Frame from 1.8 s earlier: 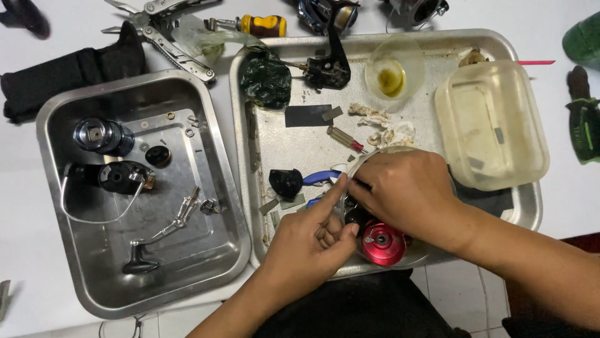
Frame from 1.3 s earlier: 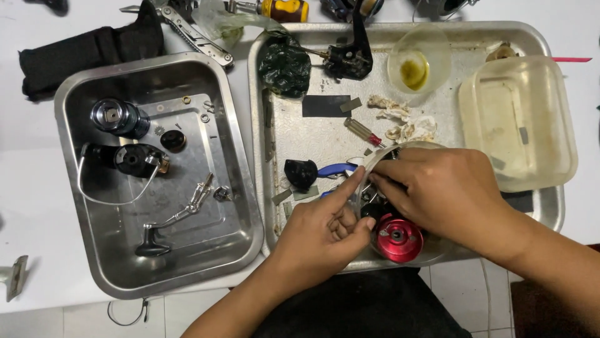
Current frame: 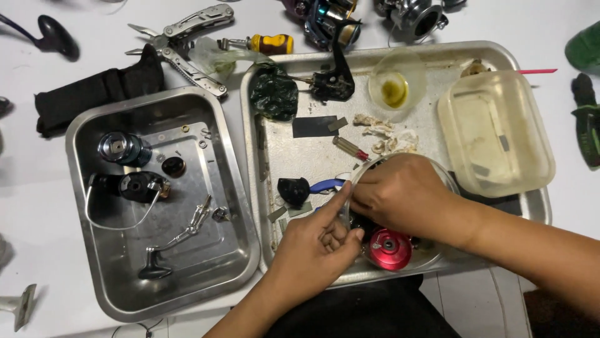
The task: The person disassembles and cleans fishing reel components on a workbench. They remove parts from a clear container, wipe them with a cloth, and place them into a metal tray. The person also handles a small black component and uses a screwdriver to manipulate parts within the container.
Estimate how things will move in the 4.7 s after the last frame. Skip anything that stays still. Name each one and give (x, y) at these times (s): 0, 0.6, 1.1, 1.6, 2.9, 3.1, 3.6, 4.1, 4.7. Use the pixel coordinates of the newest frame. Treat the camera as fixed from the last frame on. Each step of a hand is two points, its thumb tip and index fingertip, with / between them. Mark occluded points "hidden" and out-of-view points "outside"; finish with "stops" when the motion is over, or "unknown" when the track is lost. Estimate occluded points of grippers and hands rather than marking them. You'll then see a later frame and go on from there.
right hand: (348, 191)/(378, 203) (369, 199)/(356, 190) (372, 191)/(358, 188) (369, 198)/(369, 188) (367, 189)/(381, 195) (368, 190)/(379, 195) (365, 189)/(374, 189) (364, 194)/(378, 200) (345, 196)/(368, 200)

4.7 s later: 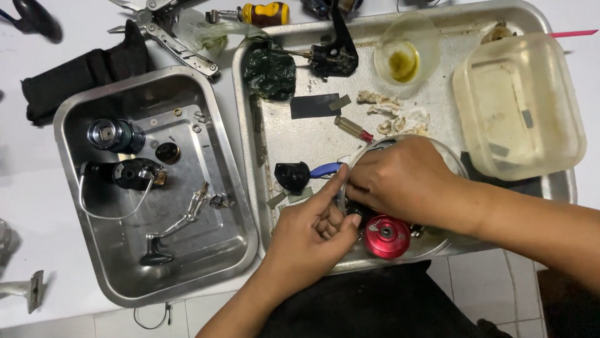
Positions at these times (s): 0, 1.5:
right hand: (345, 182)/(370, 186) (381, 171)/(392, 173)

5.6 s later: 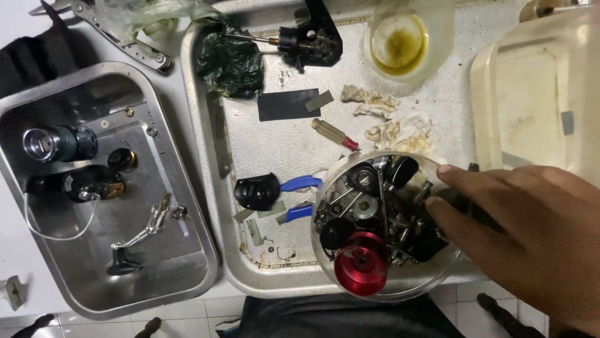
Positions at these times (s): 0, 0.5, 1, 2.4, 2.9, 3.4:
round clear plastic container of reel parts: (388, 225) (388, 225) (388, 225) outside outside outside
right hand: (447, 215)/(438, 189) (473, 212)/(471, 182) (471, 242)/(482, 181) outside unknown

